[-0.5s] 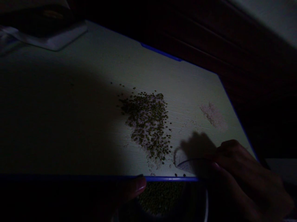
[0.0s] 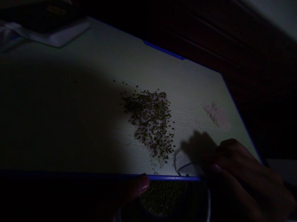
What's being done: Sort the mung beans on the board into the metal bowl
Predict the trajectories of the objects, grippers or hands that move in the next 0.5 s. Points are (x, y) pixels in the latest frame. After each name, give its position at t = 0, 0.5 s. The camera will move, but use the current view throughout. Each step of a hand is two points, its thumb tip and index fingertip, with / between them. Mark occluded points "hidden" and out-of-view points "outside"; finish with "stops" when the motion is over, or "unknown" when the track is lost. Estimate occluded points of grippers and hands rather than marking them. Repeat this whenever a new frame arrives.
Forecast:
left hand: (122, 173)/(131, 165) (121, 178)/(119, 161)
right hand: (212, 169)/(208, 163) (208, 171)/(201, 162)

